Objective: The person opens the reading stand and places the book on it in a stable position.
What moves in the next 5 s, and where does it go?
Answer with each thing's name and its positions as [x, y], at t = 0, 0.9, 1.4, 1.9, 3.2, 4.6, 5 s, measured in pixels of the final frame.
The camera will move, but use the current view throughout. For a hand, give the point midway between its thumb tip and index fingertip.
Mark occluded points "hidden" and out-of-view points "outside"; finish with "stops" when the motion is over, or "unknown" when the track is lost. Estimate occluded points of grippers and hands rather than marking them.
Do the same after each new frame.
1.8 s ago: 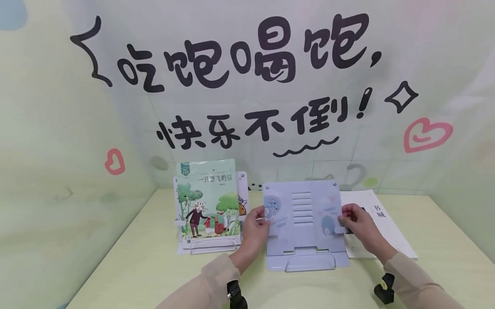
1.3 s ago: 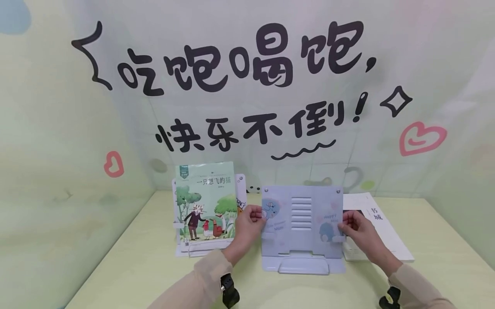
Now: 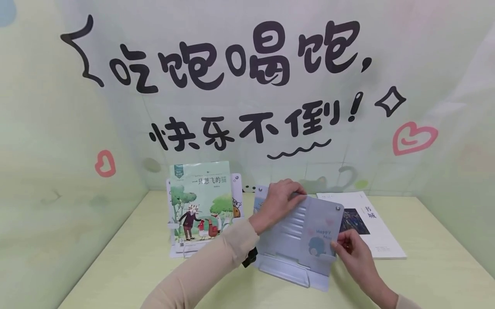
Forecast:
light blue folding reading stand: [297, 237] [297, 242] [294, 245] [289, 245] [281, 241] [276, 239] [276, 237]
left hand: [298, 196] [299, 205] [293, 208] [289, 211] [277, 197] [279, 194] [282, 194]
right hand: [327, 241] [334, 224] [325, 218] [323, 221] [342, 236] [300, 253] [300, 253]

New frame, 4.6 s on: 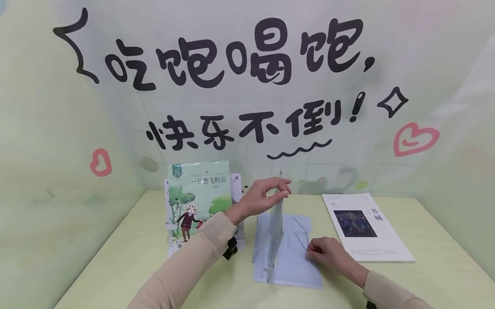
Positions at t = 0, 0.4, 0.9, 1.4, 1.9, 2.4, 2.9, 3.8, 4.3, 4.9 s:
light blue folding reading stand: [276, 240] [277, 239] [278, 238] [283, 237] [285, 237] [286, 238] [287, 239] [287, 232] stops
left hand: [279, 195] [283, 195] [287, 196] [294, 198] [298, 200] [300, 200] [302, 201] [290, 181] [278, 188] [277, 190]
right hand: [300, 255] [300, 254] [299, 255] [300, 255] [300, 255] [299, 255] [300, 255] [302, 268] [284, 256] [289, 255]

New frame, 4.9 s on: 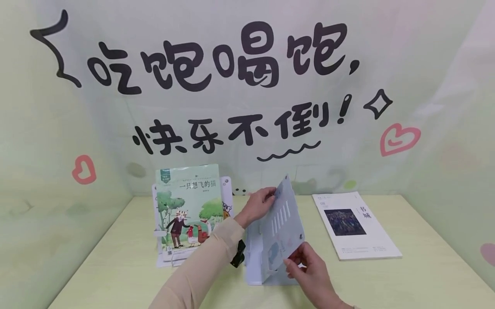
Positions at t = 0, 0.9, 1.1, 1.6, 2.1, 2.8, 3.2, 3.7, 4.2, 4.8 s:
light blue folding reading stand: [281, 233] [288, 216] [286, 213] [284, 208] [283, 206] stops
left hand: [268, 192] [247, 196] [244, 199] [246, 205] [246, 204] [247, 204] [280, 214] [315, 244] [320, 243] [322, 242]
right hand: [280, 257] [318, 216] [316, 208] [311, 200] [310, 196] [318, 197] [361, 212] [375, 226] [373, 234] [373, 236]

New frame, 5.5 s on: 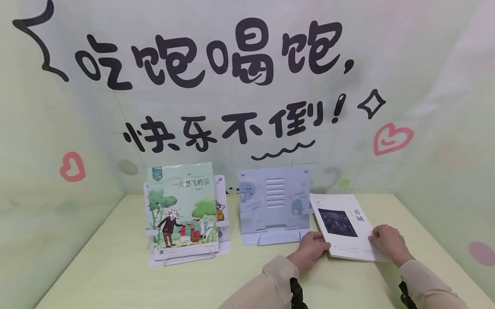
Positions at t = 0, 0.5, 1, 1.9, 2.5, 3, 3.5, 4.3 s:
white book with a dark cover picture: [346, 225] [350, 223] [358, 220] [324, 195] [286, 173] [281, 173] [276, 186] [275, 195]
left hand: [321, 240] [325, 239] [331, 242] [288, 213] [249, 193] [242, 192] [240, 198] [241, 205]
right hand: [366, 239] [367, 238] [367, 232] [343, 203] [307, 184] [300, 186] [297, 195] [297, 204]

